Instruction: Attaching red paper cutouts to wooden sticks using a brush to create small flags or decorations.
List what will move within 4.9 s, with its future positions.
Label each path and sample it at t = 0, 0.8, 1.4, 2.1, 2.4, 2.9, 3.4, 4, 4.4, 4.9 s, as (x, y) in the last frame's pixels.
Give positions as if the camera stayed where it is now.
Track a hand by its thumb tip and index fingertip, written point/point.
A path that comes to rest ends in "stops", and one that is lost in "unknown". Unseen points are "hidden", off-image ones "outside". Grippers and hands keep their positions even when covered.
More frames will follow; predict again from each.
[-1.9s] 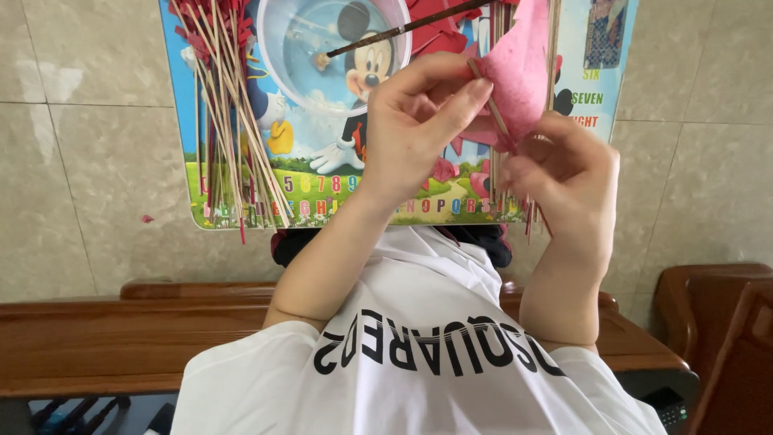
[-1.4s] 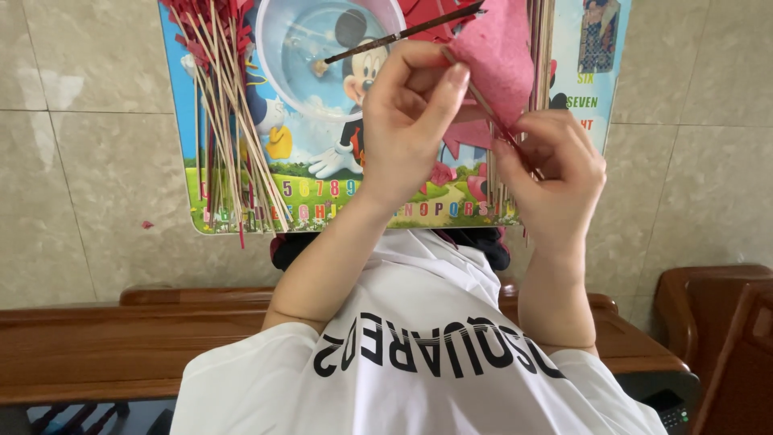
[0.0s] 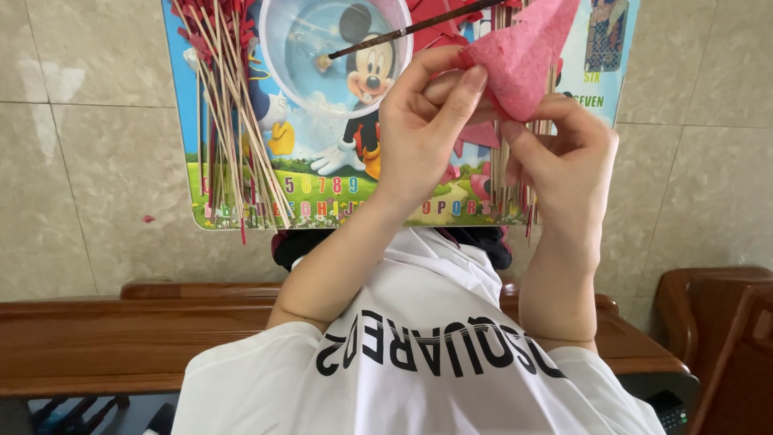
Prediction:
red paper flag on a wooden stick: (517, 70) (513, 70) (498, 64) (519, 68) (512, 69) (497, 65) (543, 91) (585, 85) (581, 91) (491, 53)
left hand: (472, 82)/(474, 66) (481, 95)/(487, 66) (468, 73)/(468, 56) (496, 103)/(491, 81) (491, 100)/(490, 88) (475, 86)/(471, 74) (508, 132)/(506, 98) (543, 140)/(549, 102) (535, 134)/(534, 102) (452, 58)/(456, 43)
right hand: (511, 126)/(518, 117) (512, 131)/(528, 128) (500, 122)/(527, 112) (505, 103)/(520, 103) (503, 111)/(522, 112) (512, 137)/(535, 124) (521, 123)/(540, 116) (537, 133)/(569, 113) (544, 123)/(563, 121) (527, 130)/(546, 134)

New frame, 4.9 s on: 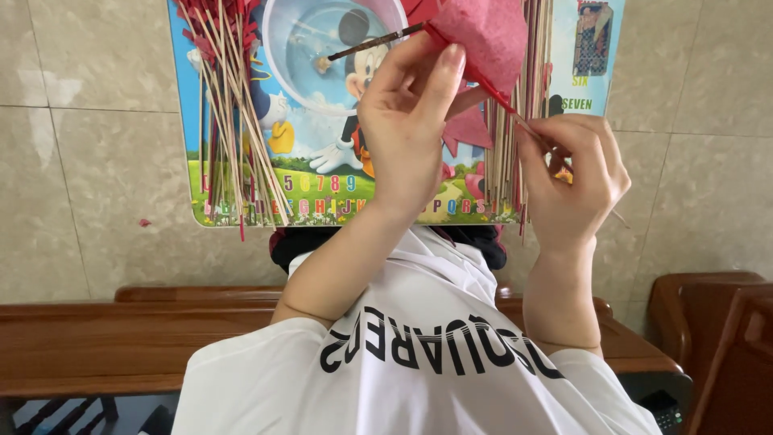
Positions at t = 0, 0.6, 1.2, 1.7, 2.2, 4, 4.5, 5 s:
red paper flag on a wooden stick: (486, 54) (497, 53) (500, 55) (527, 69) (521, 70) hidden hidden hidden
left hand: (449, 58)/(451, 45) (461, 63)/(461, 40) (468, 54)/(472, 38) (490, 81)/(489, 67) (485, 68)/(474, 55) unknown
right hand: (520, 129)/(539, 133) (527, 124)/(535, 133) (506, 135)/(515, 134) (506, 114)/(507, 109) (507, 118)/(507, 127) (465, 163)/(453, 144) (457, 169)/(442, 145) (540, 125)/(549, 110)

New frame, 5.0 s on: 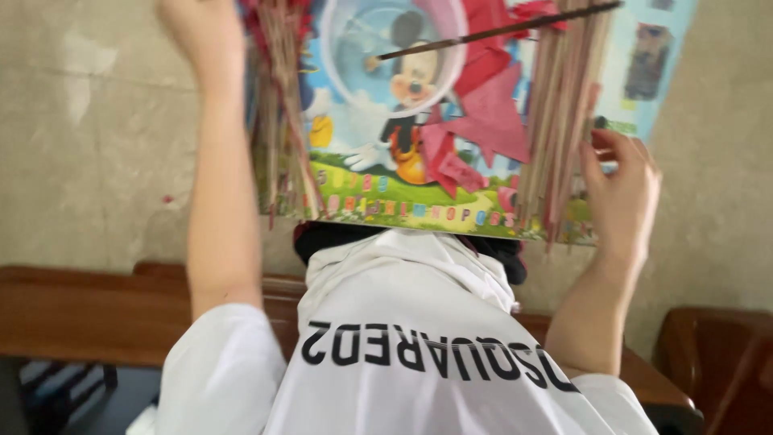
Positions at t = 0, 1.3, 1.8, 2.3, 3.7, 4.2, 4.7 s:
brown-handled glue brush: (495, 33) (495, 33) (495, 33) (495, 33) (495, 33) (517, 106) (507, 132)
wooden stick with a red end: hidden hidden hidden hidden (455, 95) (372, 88) (371, 94)
left hand: outside (483, 162)/(483, 133) (443, 158)/(440, 145) (435, 160)/(435, 136) (469, 128)/(471, 119) (373, 97)/(380, 98) (368, 105)/(372, 114)
right hand: (577, 149)/(587, 134) (583, 151)/(587, 149) (584, 130)/(592, 130) (589, 127)/(591, 131) (520, 120)/(513, 111) (570, 94)/(540, 95) (567, 153)/(559, 144)

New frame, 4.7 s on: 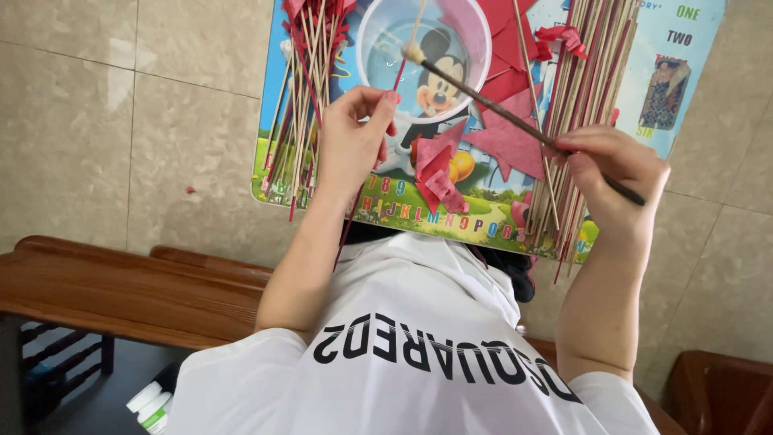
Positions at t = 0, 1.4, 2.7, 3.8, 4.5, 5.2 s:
brown-handled glue brush: (523, 124) (476, 81) (496, 70) stops
wooden stick with a red end: (396, 87) hidden (655, 188) (600, 169) (636, 148) (602, 112)
red triangular paper cutout: hidden hidden (438, 163) (479, 145) (576, 107) (594, 5)
left hand: (393, 97)/(395, 107) (498, 142)/(508, 139) (427, 178)/(420, 165) (469, 168)/(457, 154) (555, 166)/(551, 91) (601, 32)/(605, 20)
right hand: (579, 155)/(572, 146) (572, 135)/(579, 111) (668, 182)/(629, 188) (577, 189)/(550, 195) (660, 130)/(635, 131) (601, 126)/(574, 132)

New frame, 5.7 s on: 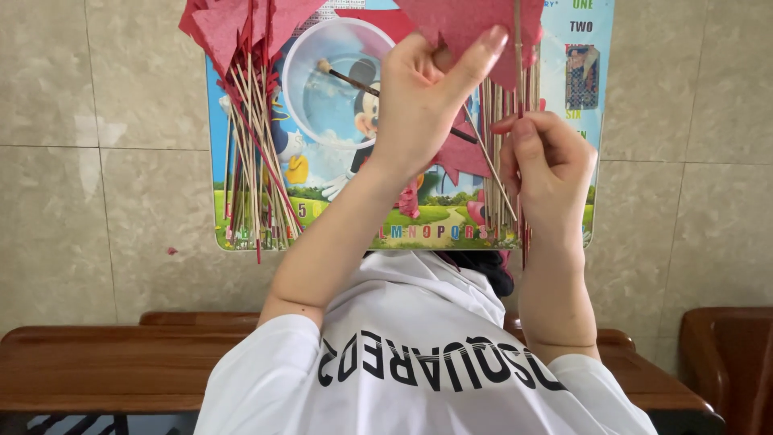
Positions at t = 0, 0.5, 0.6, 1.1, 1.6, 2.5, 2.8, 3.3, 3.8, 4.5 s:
wooden stick with a red end: (521, 109) (521, 112) (521, 112) (525, 113) (524, 113) (519, 108) (524, 86) (525, 78) (543, 102) (520, 112)
red triangular paper cutout: (465, 24) (460, 26) (454, 23) (464, 29) (461, 28) (455, 34) (452, 35) (458, 31) (498, 38) (552, 42)
left hand: (494, 45)/(500, 38) (492, 30)/(491, 50) (488, 25)/(496, 38) (507, 36)/(517, 36) (514, 44)/(496, 80) (507, 44)/(507, 68) (505, 37)/(513, 41) (531, 31)/(520, 58) (545, 78)/(543, 71) (546, 104)/(547, 85)
right hand: (523, 120)/(502, 131) (523, 120)/(501, 133) (522, 119)/(501, 133) (525, 120)/(503, 132) (525, 120)/(503, 130) (521, 114)/(531, 86) (527, 104)/(527, 80) (526, 104)/(528, 82) (590, 70)/(586, 47) (619, 44)/(600, 50)

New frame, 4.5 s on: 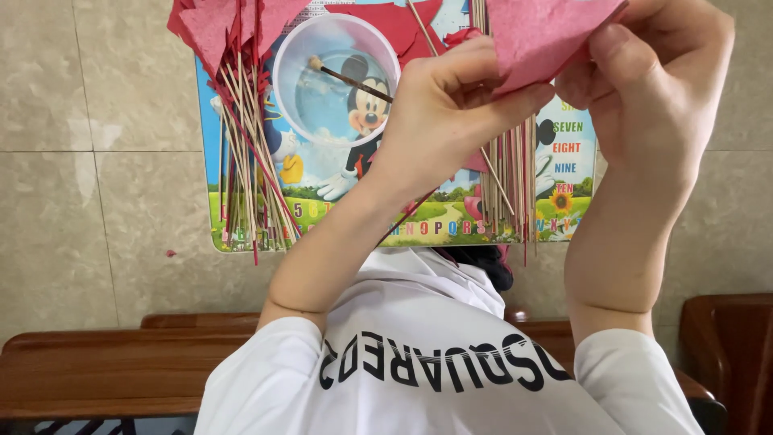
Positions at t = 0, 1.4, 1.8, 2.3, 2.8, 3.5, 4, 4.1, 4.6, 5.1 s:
wooden stick with a red end: (513, 106) (494, 96) (496, 103) (488, 96) (481, 84) (477, 102) (467, 99) (462, 101) (425, 122) (393, 137)
red triangular paper cutout: (543, 34) (574, 36) (555, 40) (562, 34) (548, 31) (541, 35) (528, 42) (519, 44) (488, 46) (427, 65)
left hand: (539, 98)/(540, 78) (497, 101)/(512, 75) (488, 107)/(502, 81) (490, 102)/(499, 70) (493, 92)/(493, 75) (489, 106)/(485, 80) (478, 107)/(477, 98) (473, 109)/(472, 100) (420, 135)/(421, 117) (393, 147)/(394, 133)
right hand: (611, 34)/(593, 41) (628, 31)/(607, 35) (617, 32)/(611, 40) (611, 27)/(610, 42) (530, 71)/(528, 56) (549, 56)/(544, 65) (568, 47)/(564, 47) (575, 43)/(568, 45) (562, 38)/(555, 46) (491, 60)/(488, 63)

